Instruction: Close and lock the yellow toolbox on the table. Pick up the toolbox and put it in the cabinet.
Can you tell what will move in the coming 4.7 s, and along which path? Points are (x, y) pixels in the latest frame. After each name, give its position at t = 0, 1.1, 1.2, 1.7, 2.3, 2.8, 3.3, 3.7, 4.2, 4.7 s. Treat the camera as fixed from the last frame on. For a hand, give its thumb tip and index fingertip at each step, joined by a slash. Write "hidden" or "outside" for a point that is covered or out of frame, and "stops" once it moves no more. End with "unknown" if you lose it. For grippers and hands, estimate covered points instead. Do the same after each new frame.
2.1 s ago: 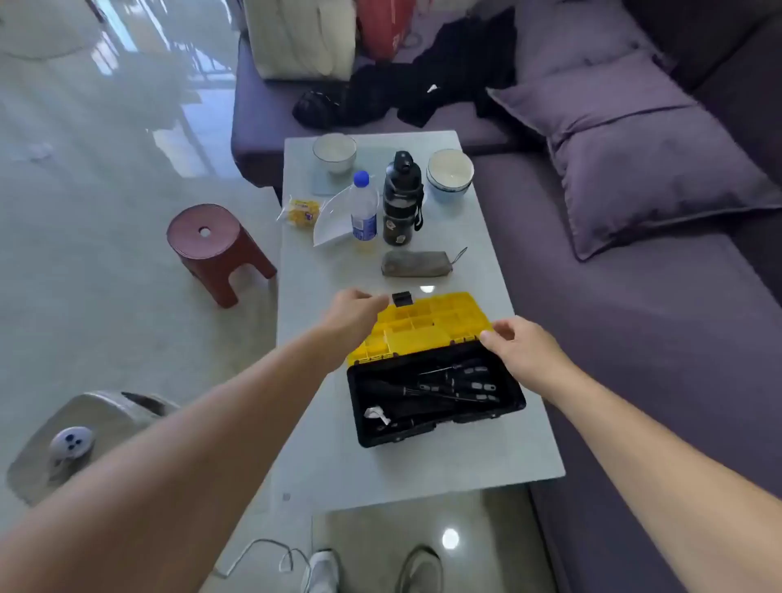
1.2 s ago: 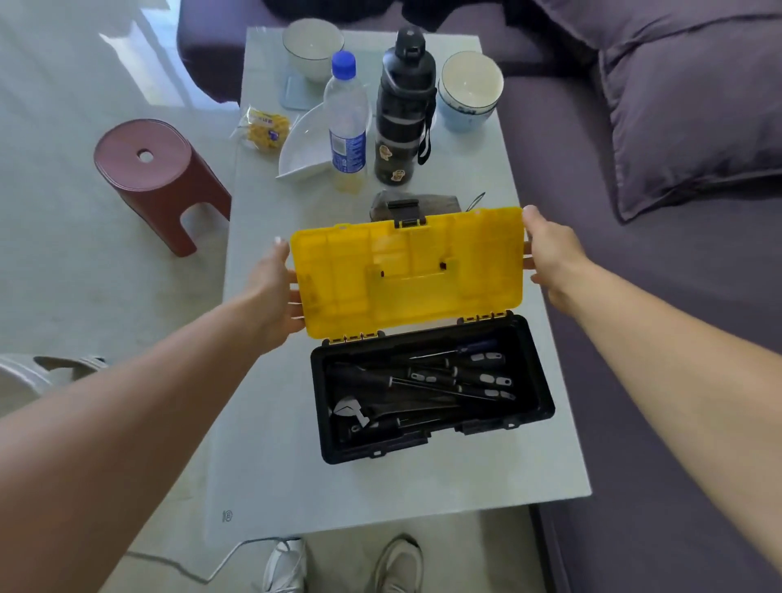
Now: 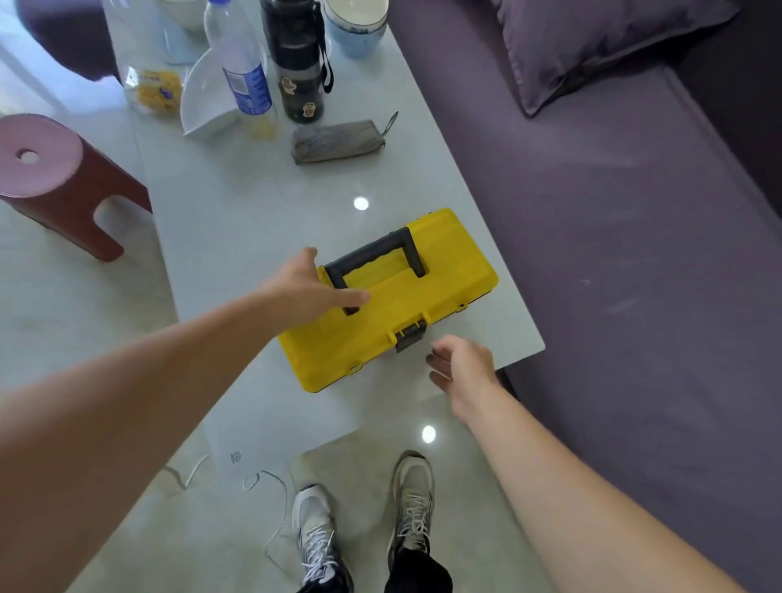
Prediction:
yellow and black toolbox: (389, 301) (380, 307) (380, 307) (377, 305) (381, 311) (558, 191) hidden hidden hidden hidden
left hand: (369, 293)/(318, 252) (392, 330)/(357, 254) (392, 330)/(357, 254) (389, 329)/(356, 253) (407, 281)/(404, 285) unknown
right hand: (438, 348)/(435, 346) (400, 330)/(418, 359) (399, 334)/(420, 355) (397, 338)/(393, 333) (436, 334)/(442, 299) outside/(752, 299) unknown

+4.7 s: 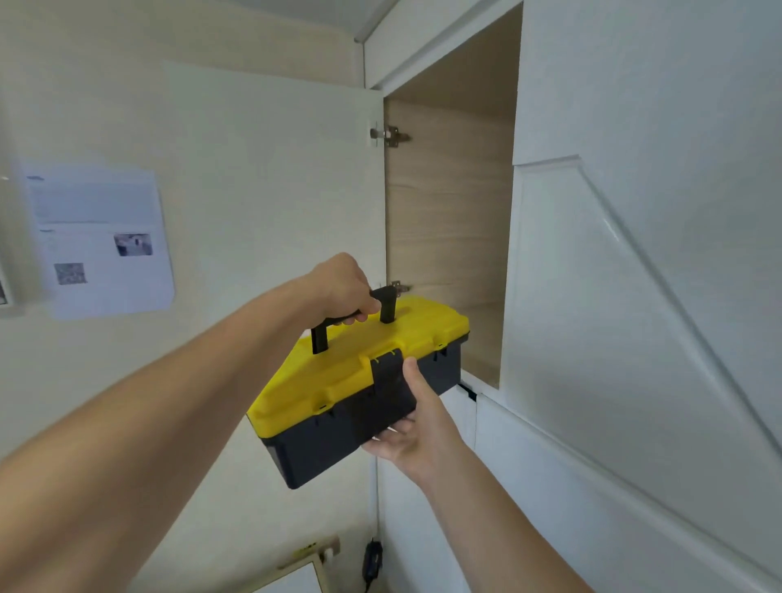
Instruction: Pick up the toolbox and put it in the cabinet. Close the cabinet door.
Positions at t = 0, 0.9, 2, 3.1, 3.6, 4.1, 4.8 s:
yellow and black toolbox: (360, 383) (477, 331) (488, 326) (483, 316) (483, 316) (483, 316) hidden
white cabinet door: (279, 202) (279, 202) (279, 202) (279, 202) (251, 200) (213, 196) (343, 188)
left hand: (379, 305)/(368, 314) (469, 268)/(463, 270) (450, 286)/(459, 287) (287, 272)/(286, 271) (199, 303)/(193, 295) (206, 305)/(204, 308) (415, 373)/(401, 330)
right hand: (396, 362)/(378, 386) (484, 291)/(476, 303) (436, 308)/(454, 290) (341, 289)/(340, 271) (255, 291)/(248, 277) (236, 276)/(230, 260) (417, 297)/(396, 270)

